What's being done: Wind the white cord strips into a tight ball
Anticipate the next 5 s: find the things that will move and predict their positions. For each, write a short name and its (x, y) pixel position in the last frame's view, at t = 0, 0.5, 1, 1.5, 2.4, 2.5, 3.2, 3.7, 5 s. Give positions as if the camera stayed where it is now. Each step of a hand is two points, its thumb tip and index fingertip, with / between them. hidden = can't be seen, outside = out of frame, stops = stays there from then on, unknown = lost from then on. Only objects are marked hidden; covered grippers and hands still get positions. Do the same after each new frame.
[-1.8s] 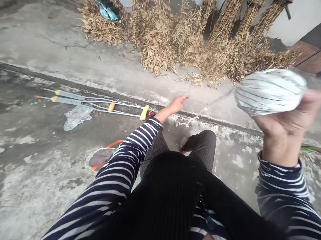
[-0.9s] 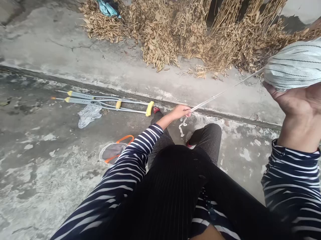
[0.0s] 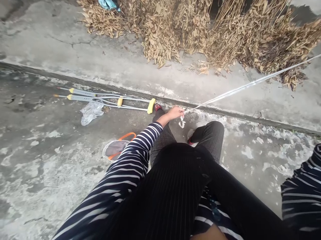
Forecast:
white cord ball: hidden hidden hidden (241, 85) (216, 99) (213, 101) (202, 114) (204, 119) (223, 120)
white cord strip: (241, 89) (238, 92) (226, 96) (207, 102) (206, 117) (199, 123) (203, 99) (197, 94) (211, 100)
left hand: (183, 115)/(184, 116) (177, 115)/(178, 116) (204, 97)/(206, 87) (206, 93)/(206, 104) (208, 123)/(204, 126) (209, 115)/(206, 119) (205, 90)/(208, 89) (193, 83)/(194, 82) (203, 99)/(207, 101)

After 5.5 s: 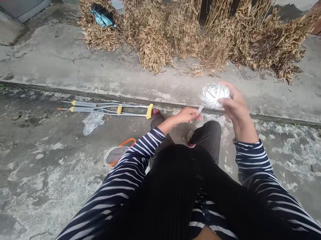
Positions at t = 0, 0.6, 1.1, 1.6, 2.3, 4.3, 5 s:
white cord ball: (214, 96) (206, 107) (196, 118) (194, 121) (197, 118) (191, 107) (198, 110)
white cord strip: (200, 111) (195, 112) (193, 96) (191, 96) (198, 135) (180, 117) (183, 124)
left hand: (201, 115)/(200, 118) (200, 101)/(201, 105) (190, 83)/(196, 80) (193, 84)/(190, 90) (191, 114)/(198, 109) (179, 107)/(181, 111) (180, 136)/(179, 140)
right hand: (216, 99)/(218, 85) (199, 113)/(203, 102) (199, 120)/(197, 109) (202, 127)/(196, 107) (206, 120)/(203, 109) (190, 108)/(196, 103) (204, 107)/(200, 106)

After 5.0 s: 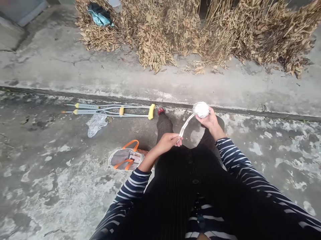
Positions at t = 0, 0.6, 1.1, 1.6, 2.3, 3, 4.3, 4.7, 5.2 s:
white cord ball: (201, 109) (199, 115) (192, 122) (191, 119) (181, 113) stops
white cord strip: (186, 125) (175, 110) (164, 106) (175, 114) (206, 74) outside (210, 51) (209, 36) (213, 46)
left hand: (183, 138)/(182, 142) (161, 110)/(163, 115) (148, 84)/(150, 83) (175, 91)/(178, 91) (206, 69)/(207, 70) (253, 18)/(246, 39) (208, 48)/(204, 69) (200, 13)/(199, 40) (198, 15)/(189, 49)
right hand: (207, 106)/(203, 106) (205, 111)/(198, 111) (194, 117)/(194, 118) (193, 115)/(192, 118) (208, 74)/(200, 78) outside (232, 42)/(224, 43) (219, 69)/(220, 76) (221, 79)/(213, 85)

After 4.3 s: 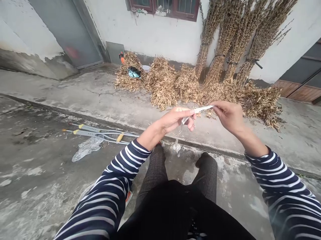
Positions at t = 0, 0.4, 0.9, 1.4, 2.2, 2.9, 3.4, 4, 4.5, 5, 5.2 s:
white cord strip: (199, 110) (198, 104) (200, 109) (198, 115) (205, 122) (204, 128) (192, 119) (197, 129) (203, 124) (205, 122) (207, 119)
left hand: (197, 111)/(195, 120) (193, 97)/(192, 106) (193, 96)/(187, 108) (193, 121)/(194, 125) (194, 123)/(190, 127) (203, 147)/(202, 152) (194, 102)/(197, 106) (190, 123)/(192, 125) (197, 139)/(199, 135) (199, 145)/(197, 141) (197, 140)/(198, 137)
right hand: (212, 107)/(208, 106) (205, 120)/(207, 124) (206, 127)/(201, 129) (204, 128)/(202, 127) (209, 130)/(202, 126) (207, 120)/(204, 111) (196, 142)/(190, 136) (196, 136)/(191, 123) (202, 129)/(199, 115) (206, 124)/(204, 111) (206, 122)/(205, 107)

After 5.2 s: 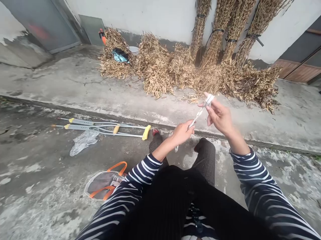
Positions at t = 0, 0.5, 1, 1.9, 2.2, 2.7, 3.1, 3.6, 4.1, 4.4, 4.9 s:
white cord strip: (206, 104) (183, 129) (193, 124) (199, 116) (200, 114) (204, 116) (190, 122) (198, 123) (202, 120) (206, 119) (207, 121)
left hand: (196, 127)/(197, 123) (193, 115)/(199, 122) (191, 102)/(189, 110) (197, 134)/(197, 135) (194, 136)/(192, 139) (196, 142)/(194, 146) (192, 111)/(194, 114) (187, 118)/(187, 122) (198, 127)/(198, 119) (196, 126)/(198, 129) (196, 130)/(191, 136)
right hand: (205, 108)/(204, 92) (196, 126)/(191, 121) (194, 140)/(187, 130) (198, 117)/(195, 104) (201, 114)/(198, 101) (204, 112)/(203, 102) (191, 135)/(187, 129) (199, 135)/(194, 117) (202, 128)/(196, 114) (206, 126)/(200, 111) (207, 127)/(199, 113)

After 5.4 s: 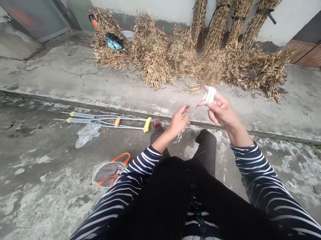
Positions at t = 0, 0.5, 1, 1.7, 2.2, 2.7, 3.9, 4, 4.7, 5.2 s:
white cord strip: (209, 95) (207, 70) (203, 95) (204, 91) (187, 113) (193, 111) (204, 108) (205, 107) outside (220, 89)
left hand: (190, 115)/(191, 107) (195, 107)/(190, 94) (192, 137)/(195, 140) (193, 138)/(191, 142) (183, 121)/(192, 123) (196, 83)/(194, 91) (194, 117)/(194, 122) (192, 114)/(193, 118) (194, 100)/(195, 102) (195, 117)/(196, 105)
right hand: (207, 103)/(203, 86) (201, 82)/(200, 54) (203, 91)/(201, 78) (206, 94)/(200, 80) (195, 111)/(190, 104) (193, 130)/(187, 125) (204, 110)/(197, 102) (205, 110)/(197, 101) unknown

